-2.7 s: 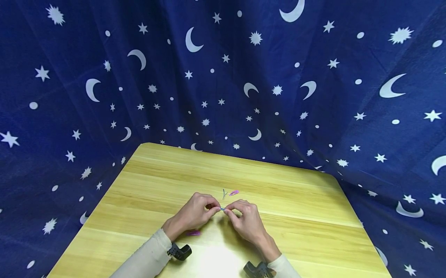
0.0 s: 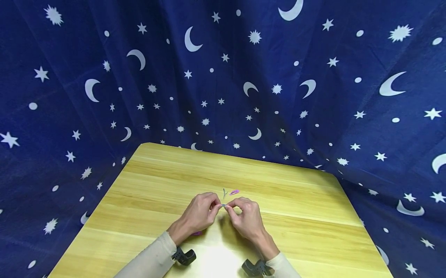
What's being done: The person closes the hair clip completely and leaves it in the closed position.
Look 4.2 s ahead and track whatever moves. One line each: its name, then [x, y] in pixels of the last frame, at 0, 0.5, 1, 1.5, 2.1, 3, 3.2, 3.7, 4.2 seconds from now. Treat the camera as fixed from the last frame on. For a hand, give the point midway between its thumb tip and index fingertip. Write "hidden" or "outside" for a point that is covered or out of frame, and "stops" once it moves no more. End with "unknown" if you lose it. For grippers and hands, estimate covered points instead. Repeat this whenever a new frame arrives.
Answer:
blue snap hair clip: [223, 205] [224, 204] [223, 203] [220, 202] [215, 199] [208, 197] [206, 197] [202, 198] [201, 201]
left hand: [225, 209] [226, 209] [225, 208] [222, 205] [217, 202] [210, 199] [208, 199] [204, 201] [202, 203]
right hand: [231, 210] [231, 209] [229, 207] [227, 207] [222, 204] [214, 201] [212, 201] [208, 202] [207, 205]

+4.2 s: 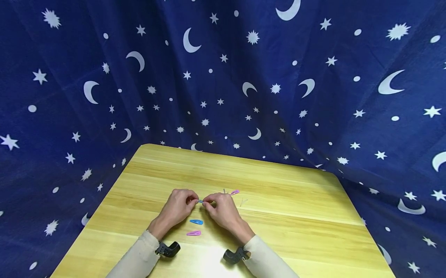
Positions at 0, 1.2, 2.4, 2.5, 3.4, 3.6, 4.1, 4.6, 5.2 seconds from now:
left hand: [202, 204] [200, 210] [201, 209] [200, 209] [201, 209] [202, 208] [205, 202] [212, 198] [221, 198]
right hand: [207, 205] [206, 211] [207, 211] [205, 211] [212, 209] [218, 208] [231, 204] [236, 200] [239, 196]

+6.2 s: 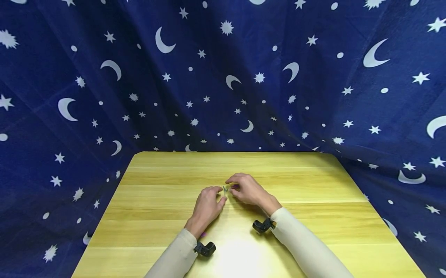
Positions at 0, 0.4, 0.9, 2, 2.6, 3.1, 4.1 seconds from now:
blue snap hair clip: [225, 190] [225, 190] [224, 191] [223, 189] [226, 188] [227, 192] [228, 203]
left hand: [229, 195] [230, 195] [229, 196] [226, 191] [228, 189] [230, 194] [232, 206]
right hand: [233, 188] [230, 188] [228, 190] [228, 189] [231, 191] [233, 195] [236, 207]

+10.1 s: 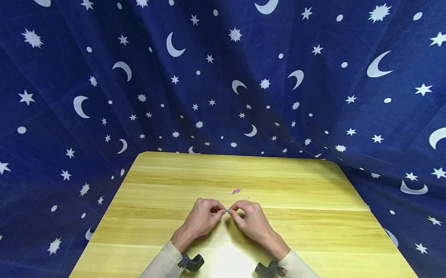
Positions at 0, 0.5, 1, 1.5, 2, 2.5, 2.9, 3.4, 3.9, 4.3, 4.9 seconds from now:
blue snap hair clip: [227, 211] [224, 218] [222, 225] [220, 230] stops
left hand: [229, 215] [227, 222] [225, 229] [223, 234] [222, 235] [224, 238] [223, 236] [223, 232] [226, 220] [233, 212] [245, 204]
right hand: [234, 215] [231, 223] [228, 231] [227, 235] [225, 237] [227, 239] [228, 238] [228, 235] [239, 220] [246, 212] [253, 202]

